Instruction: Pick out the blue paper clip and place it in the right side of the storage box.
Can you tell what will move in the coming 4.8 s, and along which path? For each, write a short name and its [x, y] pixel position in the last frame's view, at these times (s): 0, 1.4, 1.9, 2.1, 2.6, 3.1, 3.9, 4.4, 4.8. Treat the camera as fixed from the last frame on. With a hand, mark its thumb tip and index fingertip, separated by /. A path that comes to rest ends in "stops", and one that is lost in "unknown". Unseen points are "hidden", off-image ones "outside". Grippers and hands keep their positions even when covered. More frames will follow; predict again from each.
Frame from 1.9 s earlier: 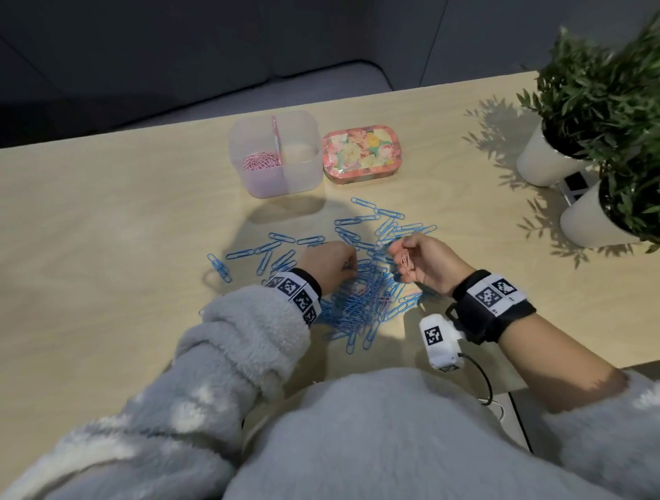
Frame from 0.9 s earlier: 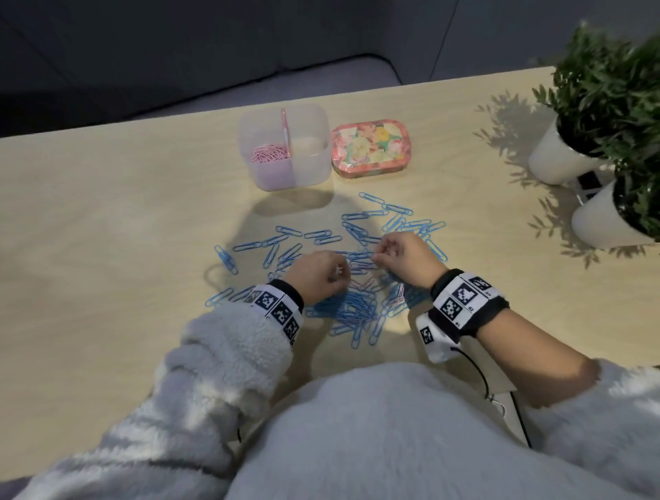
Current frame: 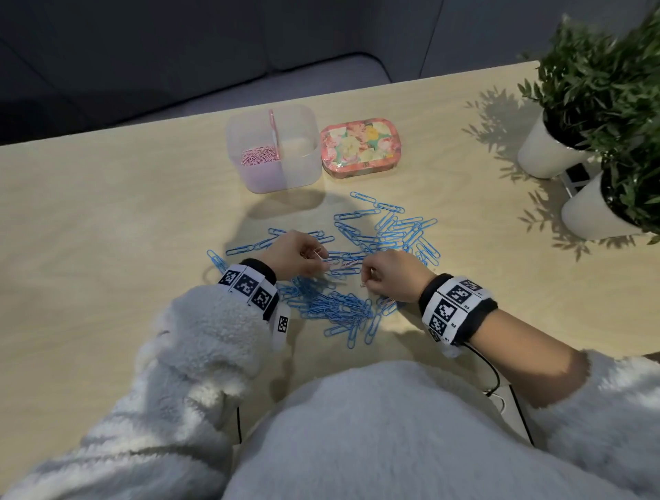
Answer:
left hand: [329, 265]/[326, 261] [249, 147]/[255, 135] [291, 244]/[298, 239] [339, 278]/[342, 275] [378, 276]/[377, 269] [390, 301]/[388, 293] [365, 256]/[370, 247] [381, 268]/[369, 267] [353, 260]/[358, 257]
right hand: [370, 281]/[366, 281] [296, 143]/[283, 141] [290, 122]/[282, 126] [379, 217]/[368, 222] [425, 291]/[417, 289] [424, 291]/[427, 291] [408, 267]/[417, 267] [434, 256]/[430, 252] [407, 265]/[410, 268]

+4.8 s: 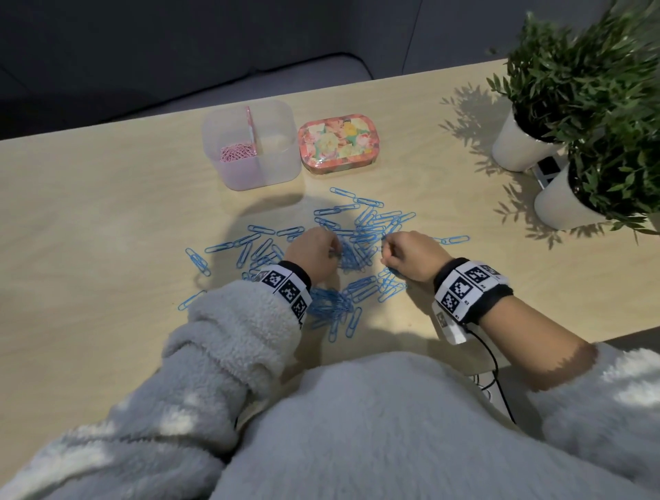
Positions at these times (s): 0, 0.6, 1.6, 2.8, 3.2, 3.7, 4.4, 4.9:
left hand: [333, 255]/[339, 251] [340, 232]/[339, 234] [238, 141]/[242, 134] [282, 292]/[287, 286] [311, 289]/[314, 287] [327, 293]/[323, 288] [221, 158]/[230, 150] [230, 197]/[238, 192]
right hand: [387, 258]/[390, 261] [368, 262]/[364, 261] [295, 151]/[290, 151] [346, 261]/[343, 254] [336, 308]/[341, 303] [352, 310]/[352, 307] [350, 291]/[349, 290] [275, 158]/[267, 160]

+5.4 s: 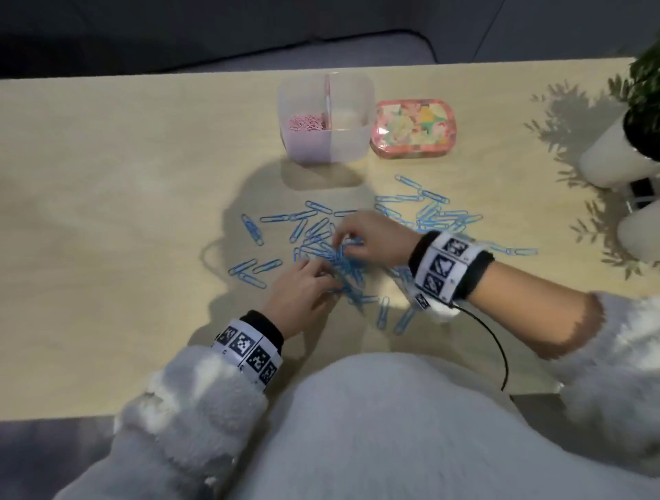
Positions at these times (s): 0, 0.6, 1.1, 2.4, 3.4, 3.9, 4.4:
bunch of blue paper clips: hidden hidden hidden [354, 98] [348, 124] stops
left hand: [333, 296]/[338, 292] [281, 239]/[263, 232] [301, 216]/[299, 192] [334, 197]/[336, 186] [400, 207]/[408, 198] [440, 252]/[450, 212] [427, 238]/[437, 223]
right hand: [349, 250]/[337, 249] [434, 181]/[429, 184] [413, 202]/[418, 203] [356, 108]/[359, 111] [505, 268]/[506, 254] [445, 265]/[468, 216] [451, 259]/[449, 230]

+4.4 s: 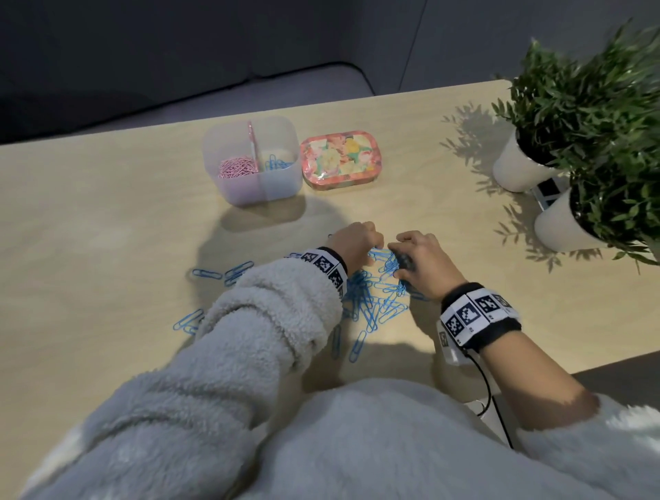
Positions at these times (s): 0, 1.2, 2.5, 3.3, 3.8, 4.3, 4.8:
bunch of blue paper clips: [399, 262] [277, 162] hidden hidden hidden hidden hidden
bunch of blue paper clips: hidden hidden [376, 268] [356, 265] [367, 239] [304, 118] [275, 159]
left hand: [369, 260]/[377, 244] [309, 208]/[312, 211] [330, 241]/[324, 232] [328, 252]/[335, 244] [276, 139]/[289, 135] [275, 176]/[279, 178] [283, 240]/[282, 222]
right hand: [395, 277]/[389, 249] [295, 133]/[296, 146] [388, 273]/[386, 251] [364, 273]/[362, 266] [373, 248]/[374, 242] [314, 146]/[318, 136] [299, 137]/[287, 140]

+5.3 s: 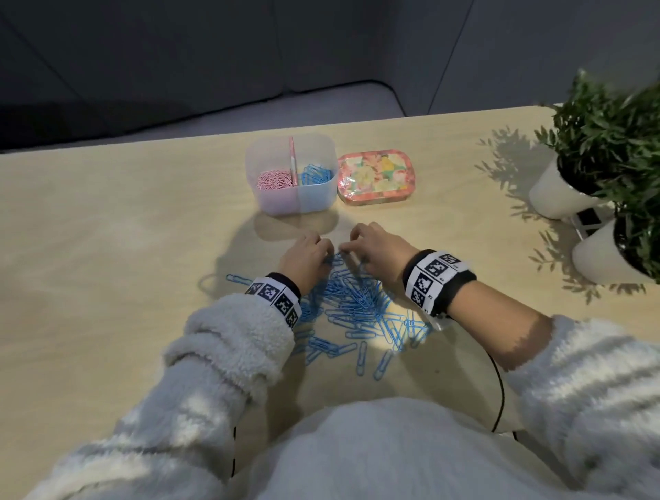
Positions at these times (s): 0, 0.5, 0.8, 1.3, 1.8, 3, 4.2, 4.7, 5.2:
bunch of blue paper clips: hidden [348, 270] [349, 271] [317, 156] hidden hidden hidden hidden hidden
bunch of blue paper clips: hidden hidden hidden hidden hidden [376, 290] [315, 154] hidden hidden
bunch of blue paper clips: hidden hidden hidden hidden hidden [349, 290] [342, 250] [316, 127] [325, 173]
left hand: [327, 265]/[329, 253] [333, 271]/[334, 263] [322, 271]/[325, 265] [317, 269]/[322, 265] [317, 154]/[320, 157] [353, 310]/[350, 267] [340, 252]/[342, 244] [314, 138]/[312, 131] [315, 167]/[322, 165]
right hand: [365, 263]/[342, 248] [358, 269]/[345, 263] [359, 268]/[353, 263] [324, 164]/[326, 162] [349, 158]/[345, 170] [370, 315]/[368, 262] [322, 157]/[323, 148] [396, 198]/[382, 201] [416, 332]/[418, 306]

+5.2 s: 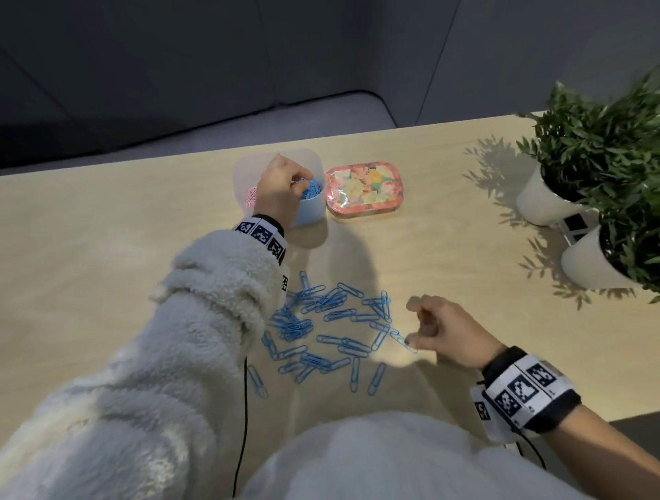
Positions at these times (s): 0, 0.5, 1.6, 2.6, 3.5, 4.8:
bunch of blue paper clips: [329, 300] [336, 297] [339, 298] [280, 167] hidden hidden
bunch of blue paper clips: [377, 307] [371, 304] [355, 301] hidden hidden hidden
bunch of blue paper clips: hidden hidden hidden [346, 345] [346, 345] [345, 305]
left hand: [302, 182]/[308, 180] [345, 315]/[345, 286] [336, 294]/[336, 293] [288, 168]/[289, 166] [343, 384]/[335, 297] [323, 305]/[327, 301]
right hand: [408, 344]/[409, 317] [381, 309]/[377, 294] [376, 313]/[367, 305] [327, 165]/[304, 161] [362, 384]/[371, 294] [364, 300]/[358, 297]

